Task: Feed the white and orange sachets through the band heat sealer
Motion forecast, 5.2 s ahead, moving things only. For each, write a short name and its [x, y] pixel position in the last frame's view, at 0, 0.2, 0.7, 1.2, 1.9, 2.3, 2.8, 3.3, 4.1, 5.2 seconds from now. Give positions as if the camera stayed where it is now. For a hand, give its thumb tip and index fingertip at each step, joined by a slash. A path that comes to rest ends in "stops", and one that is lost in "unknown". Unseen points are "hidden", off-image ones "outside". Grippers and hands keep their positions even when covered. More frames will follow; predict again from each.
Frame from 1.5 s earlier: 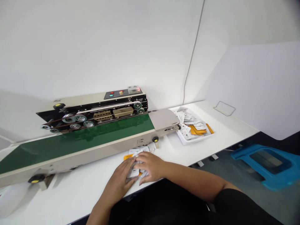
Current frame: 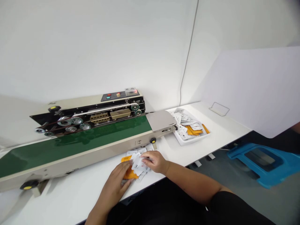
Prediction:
white sachet with pink print: [139, 164] [139, 164] [137, 172] [147, 116] [129, 119] [129, 119] [129, 119] [129, 119] [129, 119] hidden
white sachet with black print: hidden hidden hidden [138, 166] [138, 166] [137, 168] [135, 169] [132, 178] [131, 173] [148, 122]
left hand: [132, 177]/[132, 163] [131, 180]/[131, 164] [127, 184]/[131, 170] [129, 188]/[129, 169] [130, 189]/[133, 175] [131, 182]/[132, 168] [128, 180]/[128, 167] [122, 182]/[127, 176] [125, 179]/[128, 176] [128, 184]/[129, 179]
right hand: [143, 161]/[140, 158] [142, 163]/[139, 160] [140, 169]/[136, 164] [150, 118]/[150, 119] [142, 121]/[141, 120] [135, 182]/[129, 164] [133, 185]/[131, 160] [137, 177]/[130, 175] [138, 169]/[136, 171] [151, 125]/[152, 124]

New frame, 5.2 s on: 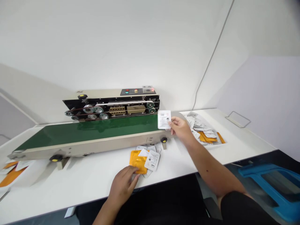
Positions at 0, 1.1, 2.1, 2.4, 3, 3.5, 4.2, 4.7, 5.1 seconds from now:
white sachet with black print: [164, 119] [139, 113] [139, 113] [139, 113] [139, 113] [139, 113] hidden hidden hidden
orange sachet: [140, 164] [141, 164] [135, 168] [139, 175] [141, 174] [142, 178] [153, 148] [149, 156] [147, 158]
left hand: [137, 175]/[138, 171] [144, 172]/[142, 156] [131, 166]/[131, 164] [134, 173]/[132, 173] [138, 174]/[139, 174] [141, 178]/[142, 180] [135, 171]/[136, 166] [138, 173]/[137, 162] [139, 178]/[141, 162]
right hand: [166, 123]/[167, 123] [149, 167]/[144, 156] [147, 168]/[142, 158] [146, 175]/[140, 161] [148, 170]/[142, 169] [147, 175]/[146, 179] [160, 148]/[160, 151] [157, 153]/[156, 155] [154, 156]/[154, 157]

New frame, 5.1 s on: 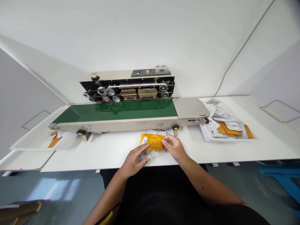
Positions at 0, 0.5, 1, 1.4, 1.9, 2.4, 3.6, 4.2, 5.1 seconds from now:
orange sachet: [156, 142] [160, 139] [175, 108] [172, 104] [173, 95] [163, 94] [56, 103] stops
white sachet with black print: [147, 145] [147, 145] [147, 145] [147, 145] [147, 145] [147, 145] [150, 152] [149, 149] [162, 106]
left hand: [147, 158]/[150, 145] [146, 158]/[148, 145] [145, 158]/[147, 147] [145, 158]/[147, 148] [145, 158]/[148, 151] [145, 159]/[148, 151] [146, 154]/[148, 152] [143, 150]/[144, 154] [142, 153]/[145, 154]
right hand: [162, 140]/[162, 142] [165, 135]/[166, 138] [184, 116]/[184, 112] [181, 110]/[183, 108] [182, 98]/[184, 97] [171, 95]/[173, 95] [151, 153]/[149, 151] [154, 148]/[156, 152] [169, 113]/[170, 114]

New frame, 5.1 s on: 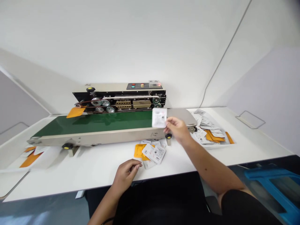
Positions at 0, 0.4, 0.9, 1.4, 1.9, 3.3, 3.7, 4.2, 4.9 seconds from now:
white sachet with black print: [159, 117] [163, 107] [58, 118] [58, 118] [58, 118] [58, 118] [58, 118] hidden hidden
white sachet with pink print: [158, 154] [158, 154] [158, 154] [155, 153] [146, 165] [168, 108] [156, 107] [63, 120] [63, 120]
white sachet with black print: [149, 151] [149, 151] [149, 151] [149, 151] [149, 151] [149, 151] [149, 151] [146, 152] [148, 165]
left hand: [138, 165]/[141, 166] [137, 166]/[141, 167] [139, 167]/[141, 169] [140, 165]/[142, 168] [141, 168]/[143, 160] [135, 166]/[137, 168] [135, 167]/[137, 169] [138, 165]/[140, 168] [143, 168]/[143, 166]
right hand: [163, 123]/[164, 124] [167, 109]/[169, 108] [158, 139]/[155, 134] [157, 156]/[149, 150] [151, 166]/[147, 164] [170, 112]/[171, 110] [160, 108]/[161, 106] [146, 163]/[142, 150] [152, 161]/[147, 161]

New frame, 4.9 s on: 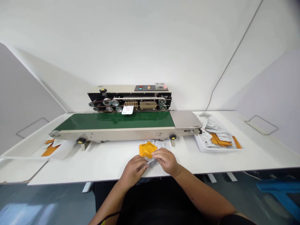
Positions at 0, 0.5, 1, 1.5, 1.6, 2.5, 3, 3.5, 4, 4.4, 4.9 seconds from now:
white sachet with black print: [152, 161] [149, 160] [166, 110] [148, 111] [148, 111] [148, 111] [148, 111] [148, 111] [148, 111] [148, 111] hidden
orange sachet: [150, 149] [150, 149] [150, 149] [150, 149] [149, 150] [154, 149] [153, 151] [151, 151] [151, 152] [152, 157] [150, 157]
left hand: [147, 165]/[148, 163] [141, 162]/[143, 160] [140, 162]/[142, 160] [144, 163]/[145, 158] [146, 161]/[146, 150] [146, 160]/[151, 152] [147, 159]/[152, 153] [146, 158]/[149, 159] [147, 159]/[151, 151] [146, 163]/[151, 157] [144, 159]/[144, 160]
right hand: [156, 158]/[152, 158] [153, 155]/[155, 158] [171, 113]/[172, 112] [164, 116]/[165, 111] [162, 132]/[160, 129] [152, 165]/[148, 162] [152, 163]/[148, 162] [153, 160]/[149, 159] [155, 157]/[151, 156] [152, 163]/[149, 153] [153, 159]/[151, 153]

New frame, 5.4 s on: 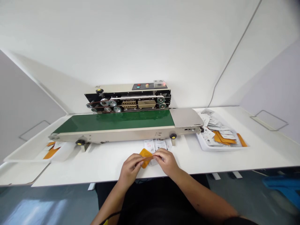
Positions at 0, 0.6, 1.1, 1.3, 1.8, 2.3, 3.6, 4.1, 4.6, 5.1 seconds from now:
orange sachet: [148, 158] [147, 163] [146, 161] [142, 152] [147, 116] [76, 115] stops
orange sachet: [145, 154] [145, 154] [145, 154] [146, 158] [146, 157] [147, 160] [145, 160] [147, 162] [146, 168] [147, 162]
left hand: [142, 161]/[145, 160] [145, 164]/[146, 159] [142, 161]/[141, 167] [143, 163]/[142, 160] [141, 165]/[142, 162] [146, 167]/[147, 158] [142, 162]/[141, 166] [144, 163]/[141, 170] [143, 163]/[143, 168] [142, 163]/[143, 166]
right hand: [154, 156]/[153, 158] [151, 167]/[147, 159] [154, 160]/[153, 163] [158, 146]/[158, 147] [175, 111]/[177, 110] [168, 112]/[168, 110] [149, 165]/[148, 160] [152, 158]/[152, 162] [150, 164]/[148, 167] [151, 162]/[151, 166]

